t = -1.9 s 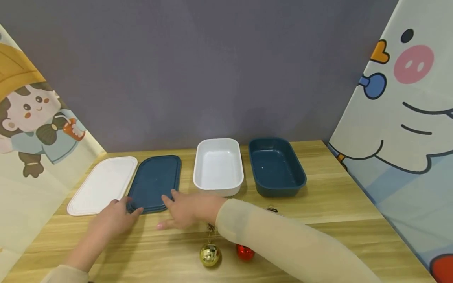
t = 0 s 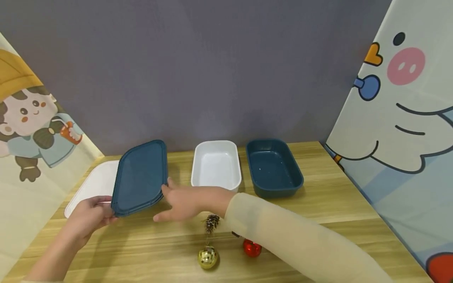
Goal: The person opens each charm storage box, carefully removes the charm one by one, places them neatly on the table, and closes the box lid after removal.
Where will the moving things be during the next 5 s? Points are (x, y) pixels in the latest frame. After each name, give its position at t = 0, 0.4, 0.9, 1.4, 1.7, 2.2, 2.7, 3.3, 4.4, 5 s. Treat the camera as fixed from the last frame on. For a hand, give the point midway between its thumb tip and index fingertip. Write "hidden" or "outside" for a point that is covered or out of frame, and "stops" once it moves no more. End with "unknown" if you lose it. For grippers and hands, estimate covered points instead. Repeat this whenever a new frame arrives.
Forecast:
dark blue box lid: (140, 178) (152, 165) (182, 151) (186, 136) (184, 125) (201, 128) (216, 132) (255, 138) (275, 161) (273, 163)
left hand: (112, 207) (129, 195) (164, 179) (196, 158) (198, 145) (187, 140) (198, 140) (246, 155) (262, 172) (262, 178)
right hand: (157, 203) (180, 168) (204, 156) (206, 150) (197, 155) (211, 156) (241, 149) (277, 155) (294, 171) (294, 177)

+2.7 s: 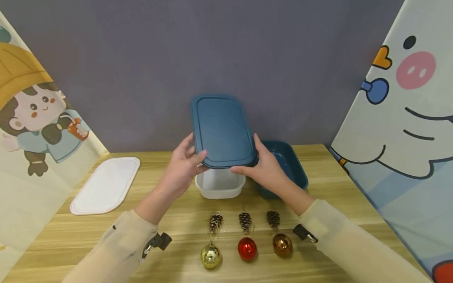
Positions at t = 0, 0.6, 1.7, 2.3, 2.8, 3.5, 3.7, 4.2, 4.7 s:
dark blue box lid: (223, 132) (260, 139) (279, 162) stops
left hand: (204, 140) (251, 155) (267, 173) (267, 179) (270, 181) (267, 176) (255, 164) (208, 152) (153, 156)
right hand: (246, 149) (282, 156) (299, 173) (299, 179) (299, 180) (298, 176) (296, 162) (256, 145) (211, 144)

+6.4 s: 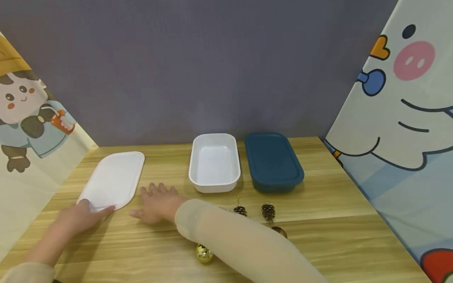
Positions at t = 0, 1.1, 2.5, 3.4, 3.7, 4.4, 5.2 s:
white box lid: (113, 182) (133, 184) (130, 180) (148, 151) (171, 140) (202, 141) (207, 138)
left hand: (96, 208) (112, 209) (111, 205) (131, 176) (155, 165) (181, 158) (196, 162)
right hand: (134, 202) (146, 204) (145, 191) (168, 165) (194, 156) (227, 159) (207, 168)

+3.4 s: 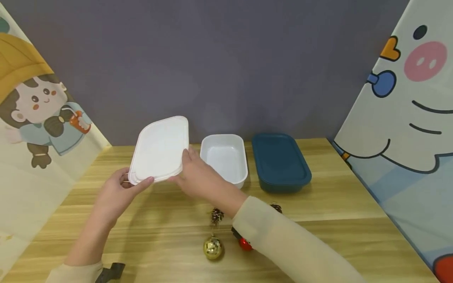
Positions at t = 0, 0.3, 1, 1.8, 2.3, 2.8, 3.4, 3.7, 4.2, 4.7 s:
white box lid: (160, 149) (182, 139) (211, 140) (216, 137) (214, 144) (220, 136) (222, 137) (222, 148) (220, 154) (222, 156)
left hand: (143, 174) (165, 163) (190, 157) (205, 161) (216, 159) (218, 164) (213, 157) (214, 160) (213, 165) (218, 166)
right hand: (178, 163) (203, 155) (235, 159) (215, 167) (234, 146) (252, 136) (242, 156) (238, 165) (233, 172) (235, 175)

